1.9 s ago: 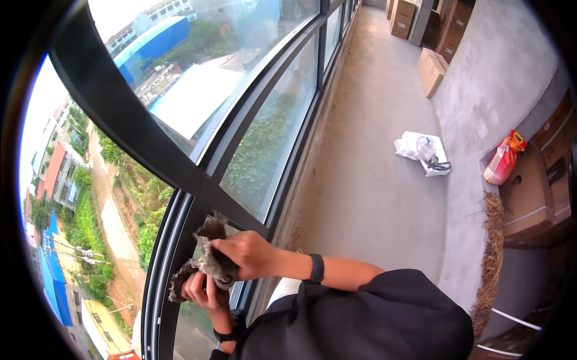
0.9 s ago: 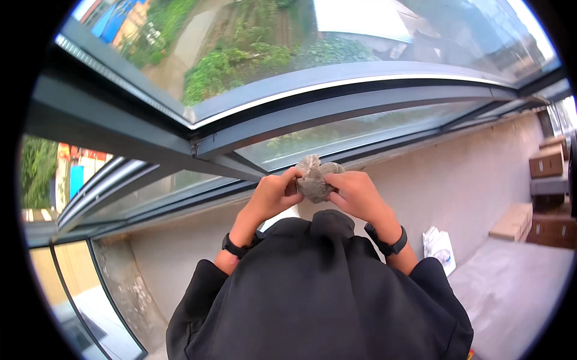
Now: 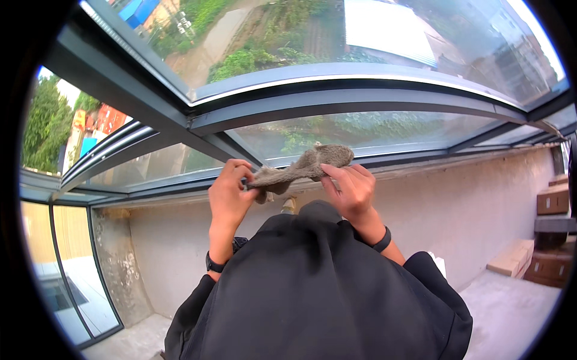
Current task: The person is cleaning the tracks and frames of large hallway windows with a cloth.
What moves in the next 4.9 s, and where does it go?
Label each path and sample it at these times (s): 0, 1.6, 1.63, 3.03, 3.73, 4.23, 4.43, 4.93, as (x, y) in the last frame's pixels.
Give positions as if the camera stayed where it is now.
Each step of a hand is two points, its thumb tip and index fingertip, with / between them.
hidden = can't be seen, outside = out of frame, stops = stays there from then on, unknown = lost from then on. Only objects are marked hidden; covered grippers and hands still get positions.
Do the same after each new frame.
gray-brown cleaning cloth: (300, 169) (459, 93) (462, 94) (519, 113) (534, 101) (531, 102) stops
left hand: (255, 184)/(247, 180) (464, 114)/(462, 101) (467, 114)/(465, 101) (512, 126)/(522, 113) (518, 122)/(528, 108) (520, 116)/(526, 102) (518, 120)/(523, 103) (519, 111)/(525, 94)
right hand: (327, 174)/(326, 165) (467, 115)/(474, 100) (470, 115)/(477, 101) (518, 130)/(528, 119) (534, 111)/(546, 98) (530, 110)/(542, 97) stops

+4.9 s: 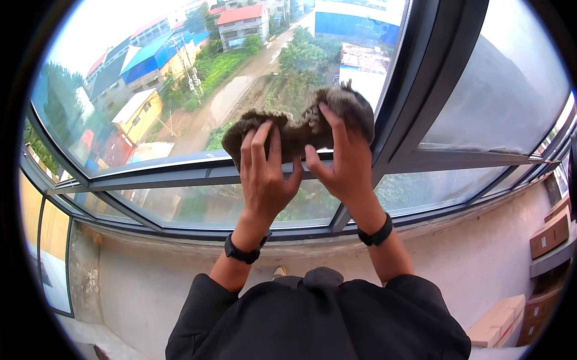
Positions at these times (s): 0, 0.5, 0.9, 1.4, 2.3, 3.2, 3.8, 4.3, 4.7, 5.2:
gray-brown cleaning cloth: (299, 131) (303, 147) (311, 150) (246, 167) (180, 157) (163, 159) (102, 173) (88, 158) (91, 154) (139, 172)
left hand: (292, 156)/(275, 126) (286, 146)/(281, 127) (298, 149)/(302, 139) (233, 169)/(230, 162) (167, 152)/(158, 135) (163, 172)/(155, 153) (114, 177)/(99, 167) (96, 166)/(85, 154) (99, 157)/(85, 139) (142, 176)/(127, 153)
right hand: (312, 147)/(324, 105) (311, 176)/(319, 146) (312, 186)/(319, 165) (253, 191)/(255, 166) (196, 195)/(196, 175) (176, 191)/(164, 165) (109, 193)/(98, 175) (93, 178)/(85, 160) (96, 173)/(87, 153) (148, 189)/(147, 170)

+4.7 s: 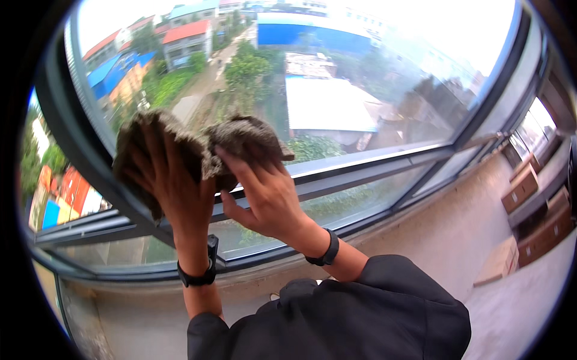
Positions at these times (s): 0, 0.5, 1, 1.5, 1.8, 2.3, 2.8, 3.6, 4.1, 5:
gray-brown cleaning cloth: (203, 151) (323, 173) (422, 186) (458, 170) (451, 148) (462, 146) (473, 140) (484, 139) (493, 134) (496, 134)
left hand: (213, 159)/(164, 123) (323, 180)/(310, 148) (410, 193)/(417, 177) (446, 180)/(451, 163) (442, 162)/(446, 147) (456, 156)/(463, 144) (467, 147)/(473, 138) (483, 149)/(485, 143) (494, 141)/(494, 136) (498, 137)/(495, 135)
right hand: (227, 190)/(221, 145) (326, 195)/(342, 168) (428, 205)/(438, 192) (470, 183)/(473, 178) (456, 159)/(463, 143) (463, 157)/(467, 145) (475, 151)/(479, 140) (487, 146)/(490, 138) (493, 140)/(493, 135) (498, 138)/(498, 135)

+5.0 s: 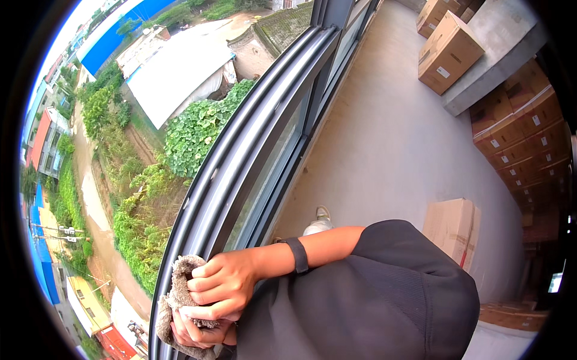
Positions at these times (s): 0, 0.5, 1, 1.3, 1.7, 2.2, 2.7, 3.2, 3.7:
gray-brown cleaning cloth: (180, 297) (289, 86) (320, 48) (300, 58) (282, 83) (180, 237) (178, 257) (293, 69) (230, 147)
left hand: (203, 310)/(181, 308) (321, 94)/(273, 94) (342, 59)/(338, 48) (319, 68)/(293, 59) (297, 98)/(273, 100) (199, 265)/(189, 268) (185, 263)/(182, 271) (305, 72)/(286, 85) (247, 161)/(233, 161)
right hand: (209, 313)/(191, 308) (305, 100)/(295, 84) (322, 67)/(336, 42) (316, 51)/(304, 33) (294, 72)/(288, 61) (196, 280)/(172, 249) (216, 286)/(178, 275) (321, 88)/(303, 53) (255, 170)/(233, 125)

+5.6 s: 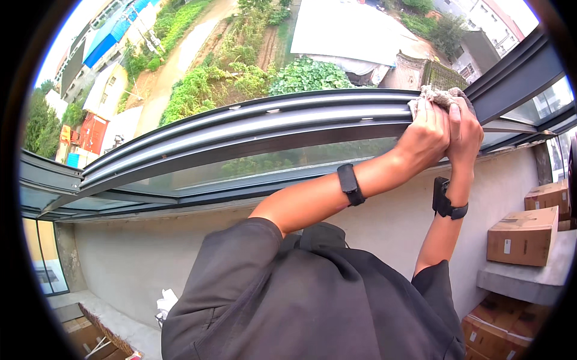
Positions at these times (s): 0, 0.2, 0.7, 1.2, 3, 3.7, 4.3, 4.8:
gray-brown cleaning cloth: (439, 99) (393, 96) (145, 141) (130, 147) (100, 154) (110, 153) (334, 99) (427, 97)
left hand: (440, 133)/(435, 108) (393, 136)/(383, 108) (132, 173)/(120, 168) (111, 175)/(102, 169) (92, 175)/(88, 171) (104, 176)/(97, 164) (356, 129)/(321, 122) (438, 116)/(422, 104)
right hand: (452, 103)/(449, 103) (394, 102)/(401, 103) (116, 183)/(131, 168) (114, 194)/(124, 174) (92, 179)/(98, 163) (102, 185)/(105, 173) (348, 120)/(361, 105) (452, 111)/(454, 102)

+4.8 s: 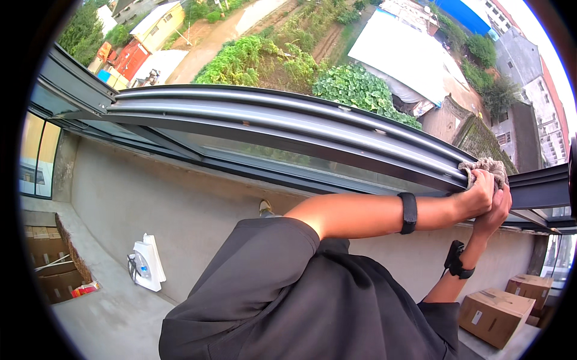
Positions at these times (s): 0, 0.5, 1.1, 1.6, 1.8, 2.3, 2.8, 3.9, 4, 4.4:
gray-brown cleaning cloth: (485, 171) (267, 105) (141, 94) (357, 154) (437, 222) (463, 260) (499, 230) (523, 216) (527, 217) (535, 219)
left hand: (487, 192)/(480, 176) (262, 120)/(255, 115) (144, 108)/(135, 101) (336, 183)/(315, 151) (420, 236)/(431, 221) (438, 252)/(445, 244) (495, 229)/(496, 210) (519, 231)/(521, 206) (522, 224)/(527, 211) (530, 220)/(539, 217)
right hand: (498, 191)/(501, 184) (249, 131)/(272, 103) (129, 126)/(127, 100) (349, 203)/(351, 189) (418, 250)/(428, 249) (464, 271)/(475, 269) (499, 238)/(510, 230) (517, 222)/(524, 222) (523, 222)/(528, 223) (536, 223)/(539, 225)

